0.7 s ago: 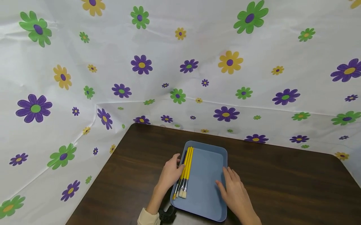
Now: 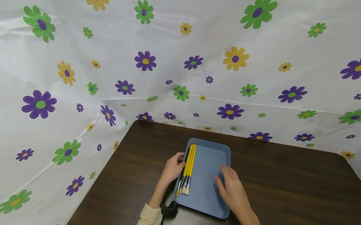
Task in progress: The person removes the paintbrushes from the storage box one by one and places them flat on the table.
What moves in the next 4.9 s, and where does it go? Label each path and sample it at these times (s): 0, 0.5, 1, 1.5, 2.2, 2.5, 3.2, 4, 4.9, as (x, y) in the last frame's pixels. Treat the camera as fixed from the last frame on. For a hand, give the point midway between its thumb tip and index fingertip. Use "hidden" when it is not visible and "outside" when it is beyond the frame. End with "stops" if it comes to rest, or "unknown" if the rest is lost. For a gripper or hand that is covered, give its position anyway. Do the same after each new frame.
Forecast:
yellow paintbrush: (191, 169) (191, 169) (191, 169) (191, 169) (189, 168) (189, 168) (191, 167) (204, 159) (226, 154)
right hand: (220, 173) (211, 170) (202, 169) (195, 171) (189, 170) (190, 170) (193, 168) (206, 161) (229, 159)

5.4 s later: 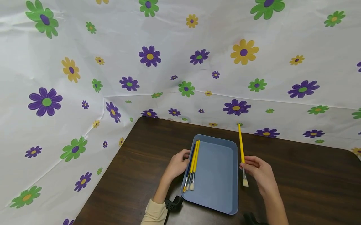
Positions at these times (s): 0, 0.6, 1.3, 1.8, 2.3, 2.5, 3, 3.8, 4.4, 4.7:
yellow paintbrush: (242, 155) (254, 166) (256, 176) (255, 178) stops
right hand: (246, 161) (258, 170) (259, 182) (259, 186) (261, 183) (263, 181) (267, 177) (266, 170) (247, 164) (236, 162)

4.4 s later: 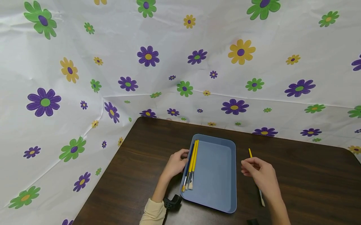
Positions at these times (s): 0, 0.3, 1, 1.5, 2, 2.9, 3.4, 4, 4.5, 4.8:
right hand: (246, 163) (235, 161) (211, 169) (209, 169) (204, 171) (197, 173) (195, 174) stops

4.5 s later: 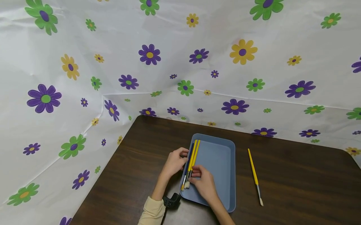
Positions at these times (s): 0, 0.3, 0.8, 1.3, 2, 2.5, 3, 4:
yellow paintbrush: (193, 164) (193, 164) (193, 164) (193, 164) (199, 160) (205, 156) (214, 152) (231, 149)
right hand: (192, 174) (192, 173) (193, 173) (194, 172) (202, 166) (208, 163) (217, 160) (234, 157)

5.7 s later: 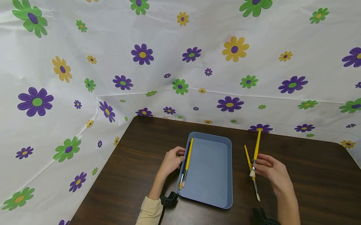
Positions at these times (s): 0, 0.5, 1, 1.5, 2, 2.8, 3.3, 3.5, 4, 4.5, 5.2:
yellow paintbrush: (256, 153) (261, 165) (263, 168) (262, 172) stops
right hand: (260, 161) (267, 170) (269, 175) (267, 179) (267, 178) (268, 175) (270, 168) (260, 159) (205, 163) (192, 168) (191, 170)

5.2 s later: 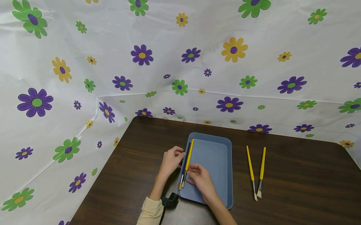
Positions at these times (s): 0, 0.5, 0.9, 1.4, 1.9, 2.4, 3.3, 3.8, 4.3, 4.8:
dark blue paintbrush: (185, 165) (185, 165) (185, 165) (185, 165) (185, 167) (186, 167) (191, 165) (194, 163) (200, 159) (211, 158)
right hand: (191, 170) (189, 172) (188, 172) (187, 172) (186, 173) (188, 175) (192, 171) (196, 169) (203, 165) (215, 160)

